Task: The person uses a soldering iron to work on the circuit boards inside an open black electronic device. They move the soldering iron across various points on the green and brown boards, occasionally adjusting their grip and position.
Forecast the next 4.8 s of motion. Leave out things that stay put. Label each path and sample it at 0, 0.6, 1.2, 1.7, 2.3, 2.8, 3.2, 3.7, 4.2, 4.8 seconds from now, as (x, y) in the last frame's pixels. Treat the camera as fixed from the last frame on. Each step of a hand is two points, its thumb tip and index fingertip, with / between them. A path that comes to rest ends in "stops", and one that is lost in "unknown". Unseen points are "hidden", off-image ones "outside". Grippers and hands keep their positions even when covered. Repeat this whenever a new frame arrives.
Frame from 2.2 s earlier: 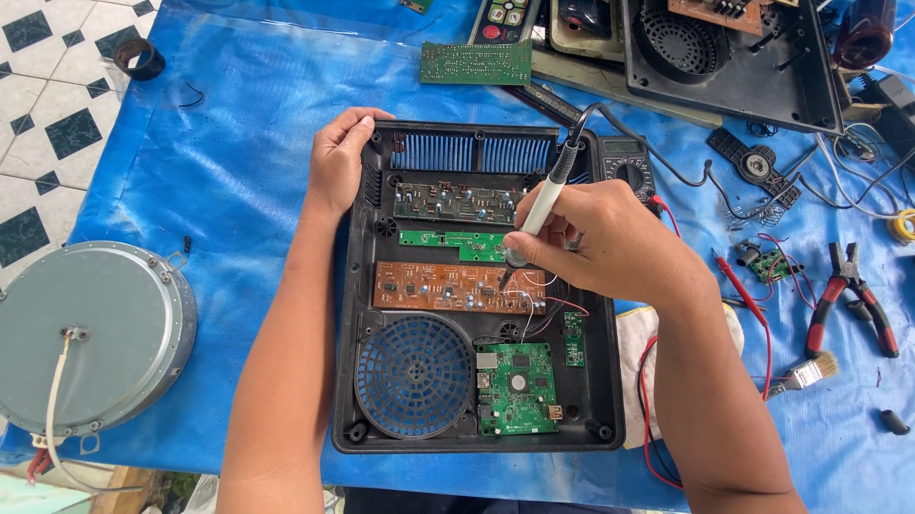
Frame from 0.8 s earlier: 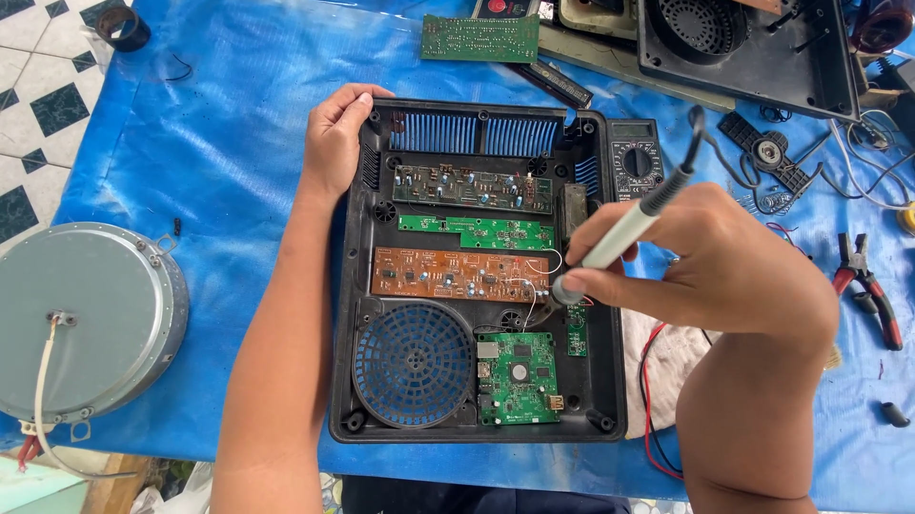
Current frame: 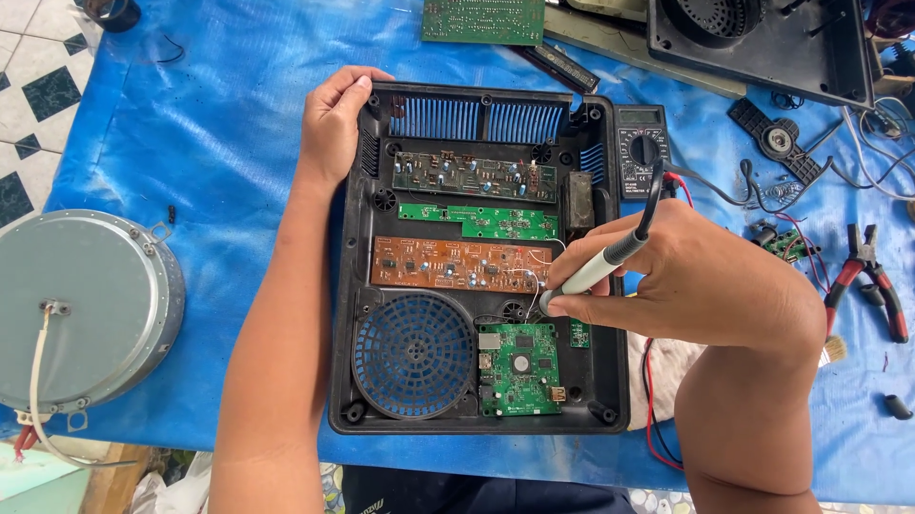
white and grey soldering iron: (589, 274) (577, 304) stops
right hand: (568, 311)/(581, 302) (563, 332)/(553, 317) stops

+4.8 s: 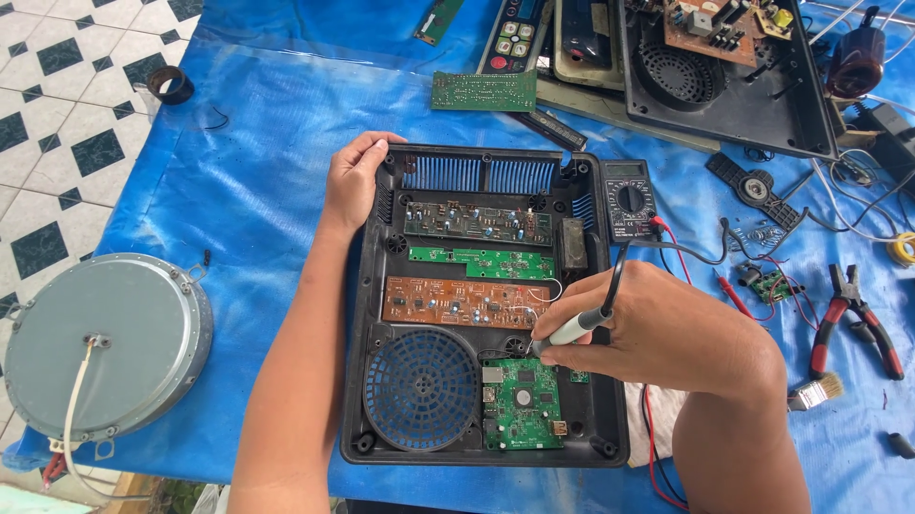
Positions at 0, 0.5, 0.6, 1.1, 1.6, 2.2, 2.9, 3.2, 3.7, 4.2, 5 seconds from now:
white and grey soldering iron: (568, 331) (566, 329) (566, 330) (567, 331) (578, 329) (642, 273) (611, 271) (597, 273) stops
right hand: (552, 356)/(549, 346) (552, 357)/(550, 345) (553, 358)/(550, 345) (551, 358)/(552, 348) (561, 360)/(552, 344) (618, 304)/(616, 285) (588, 301)/(592, 290) (577, 299)/(591, 296) (573, 298)/(594, 298) (573, 300)/(584, 299) (570, 300)/(584, 302)

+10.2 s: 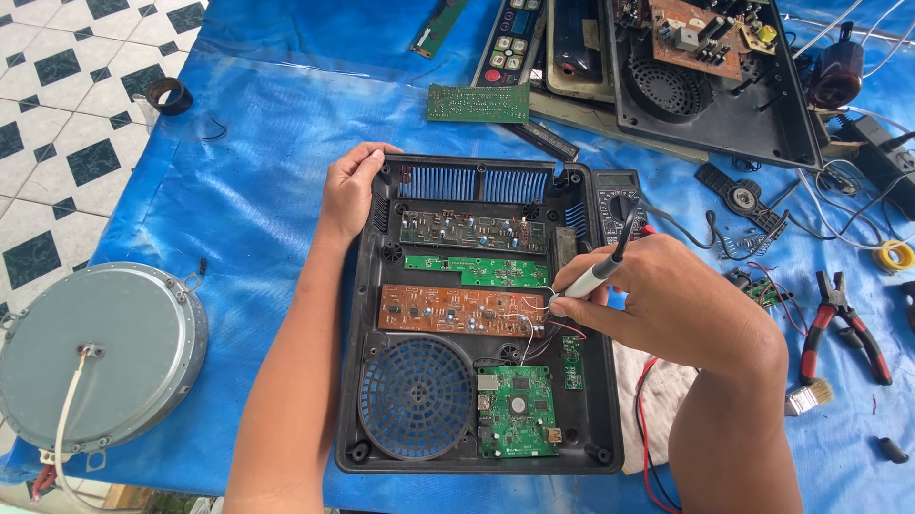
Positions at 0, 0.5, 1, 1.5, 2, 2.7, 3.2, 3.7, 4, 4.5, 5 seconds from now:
white and grey soldering iron: (586, 281) (587, 281) (586, 281) (587, 281) (588, 280) (587, 281) (588, 281) (590, 280) (589, 278) (616, 267) (634, 259)
right hand: (566, 311)/(572, 311) (568, 309)/(574, 310) (566, 307)/(577, 312) (566, 308)/(573, 308) (566, 307)/(574, 307) (566, 308)/(569, 307) (568, 308)/(574, 309) (569, 308)/(574, 309) (571, 308)/(574, 303) (595, 296)/(607, 293) (610, 285)/(610, 271)

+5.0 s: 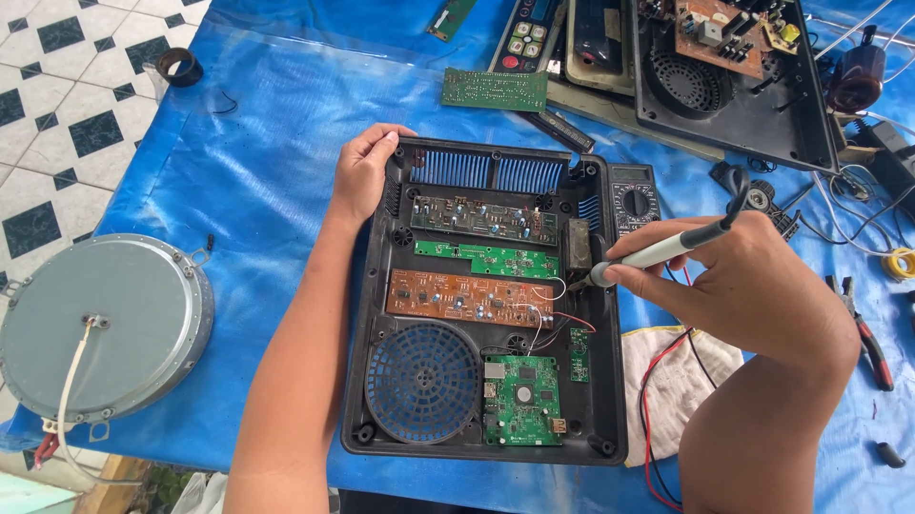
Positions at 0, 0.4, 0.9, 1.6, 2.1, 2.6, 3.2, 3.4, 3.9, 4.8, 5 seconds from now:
white and grey soldering iron: (652, 254) (666, 251) (690, 219) (742, 151) (750, 142) (706, 188) (787, 187) (850, 193) (870, 220) (868, 209) (855, 191)
right hand: (626, 279)/(627, 265) (635, 277)/(633, 249) (646, 235)/(647, 217) (697, 144)/(709, 145) (735, 125)/(733, 139) (696, 177)/(697, 211) (776, 173)/(784, 192) (852, 167)/(855, 190) (904, 207)/(868, 203) (875, 210)/(869, 204) (860, 192)/(847, 188)

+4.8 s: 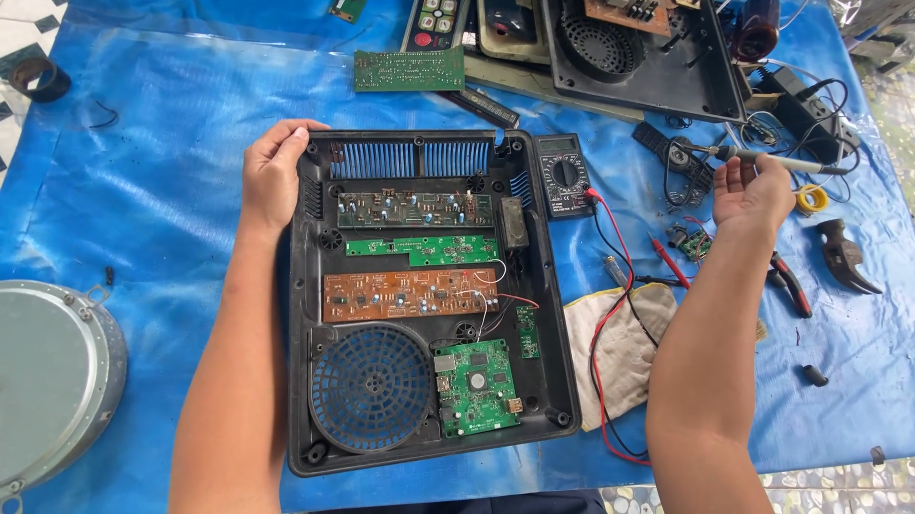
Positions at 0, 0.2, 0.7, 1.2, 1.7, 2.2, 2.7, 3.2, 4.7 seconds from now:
white and grey soldering iron: (761, 160) (749, 146) (710, 133) (792, 144) (628, 191) (580, 216) (575, 218) (573, 219) (569, 223)
right hand: (766, 161)/(761, 156) (753, 146)/(742, 143) (719, 124)/(705, 128) (795, 124)/(774, 125) (625, 213)/(615, 198) (575, 252)/(569, 243) (567, 254)/(567, 249) (568, 255)/(566, 250) (562, 258)/(603, 259)

